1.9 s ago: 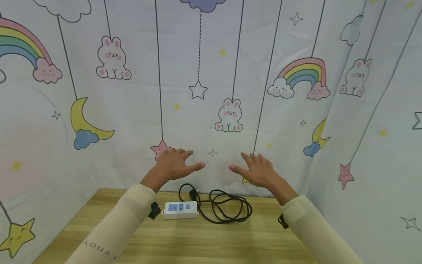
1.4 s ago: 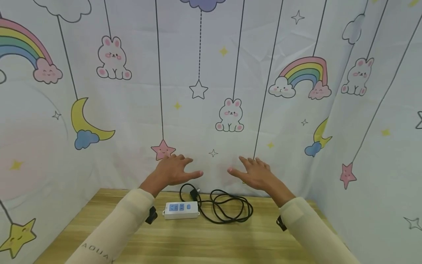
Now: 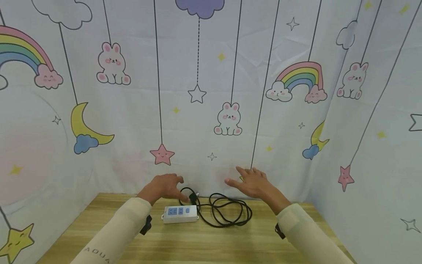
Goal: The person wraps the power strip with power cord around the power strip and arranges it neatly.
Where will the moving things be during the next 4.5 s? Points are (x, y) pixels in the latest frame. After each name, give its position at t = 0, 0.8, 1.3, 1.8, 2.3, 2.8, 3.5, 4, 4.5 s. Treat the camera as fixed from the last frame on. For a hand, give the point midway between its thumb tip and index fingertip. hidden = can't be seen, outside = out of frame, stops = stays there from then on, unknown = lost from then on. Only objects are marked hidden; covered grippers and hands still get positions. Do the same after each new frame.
left hand: (183, 191) (179, 201) (178, 209) (179, 212) stops
right hand: (228, 172) (227, 179) (227, 181) (225, 183) (218, 190) (207, 200) (197, 199) (195, 198) (195, 202)

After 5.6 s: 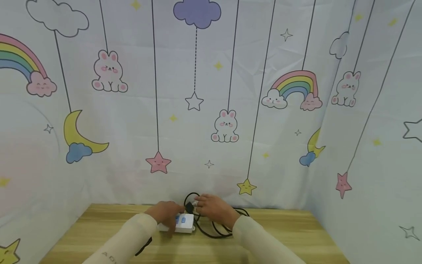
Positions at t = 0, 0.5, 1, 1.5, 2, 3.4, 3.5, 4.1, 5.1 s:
white power strip with black cord: (178, 223) (180, 213) (180, 212) (181, 214) (182, 214) (194, 191) (195, 190) (196, 185) (192, 185)
left hand: (176, 222) (175, 212) (175, 213) (177, 216) (179, 219) (197, 195) (197, 193) (196, 189) (189, 189)
right hand: (199, 210) (200, 207) (203, 211) (206, 212) (208, 207) (202, 180) (203, 180) (198, 183) (196, 207)

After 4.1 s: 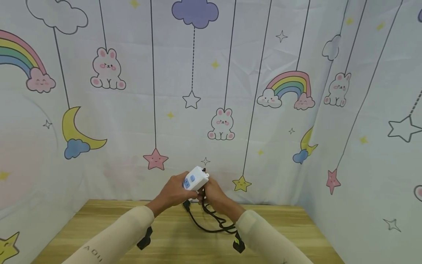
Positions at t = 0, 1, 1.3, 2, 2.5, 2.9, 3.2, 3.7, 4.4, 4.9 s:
white power strip with black cord: (193, 181) (189, 181) (187, 179) (187, 188) (194, 201) (198, 215) (201, 218) (207, 217) (209, 204) (206, 193)
left hand: (193, 185) (186, 185) (183, 185) (180, 192) (185, 203) (194, 215) (200, 222) (208, 221) (210, 208) (206, 196)
right hand: (195, 179) (193, 202) (189, 207) (193, 212) (192, 214) (195, 211) (198, 210) (203, 201) (206, 192) (204, 199)

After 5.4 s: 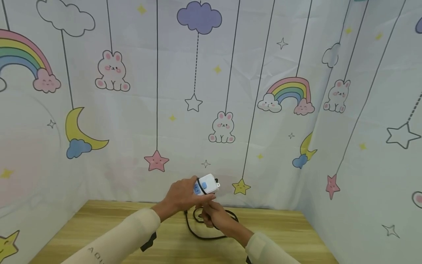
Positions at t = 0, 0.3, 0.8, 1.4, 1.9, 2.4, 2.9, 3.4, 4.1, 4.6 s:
white power strip with black cord: (202, 186) (200, 181) (196, 176) (191, 181) (189, 193) (191, 200) (198, 210) (201, 214) (195, 207) (186, 203)
left hand: (202, 190) (199, 185) (196, 180) (189, 185) (187, 197) (188, 208) (193, 217) (197, 218) (192, 212) (185, 207)
right hand: (196, 205) (194, 208) (195, 211) (196, 216) (199, 214) (198, 210) (196, 207) (202, 204) (206, 197) (211, 216)

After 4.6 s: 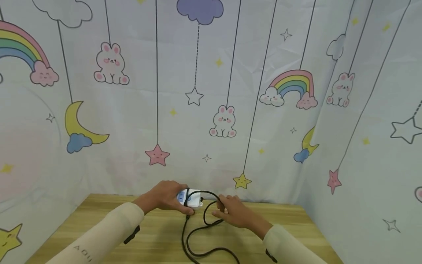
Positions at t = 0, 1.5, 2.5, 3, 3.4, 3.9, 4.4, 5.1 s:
white power strip with black cord: (187, 197) (184, 204) (198, 195) (204, 189) (203, 181) (201, 172) (197, 167) (193, 151)
left hand: (186, 202) (183, 207) (197, 199) (202, 195) (195, 186) (196, 177) (192, 171) (188, 156)
right hand: (212, 210) (208, 214) (206, 191) (204, 189) unknown

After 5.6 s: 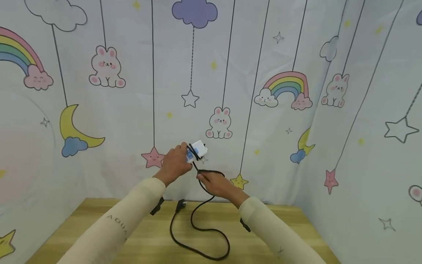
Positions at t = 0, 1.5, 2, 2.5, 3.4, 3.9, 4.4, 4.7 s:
white power strip with black cord: (193, 152) (192, 158) (193, 158) (194, 165) (196, 182) (197, 188) (200, 192) (197, 189)
left hand: (184, 157) (186, 162) (187, 165) (188, 171) (191, 184) (191, 189) (193, 192) (190, 191)

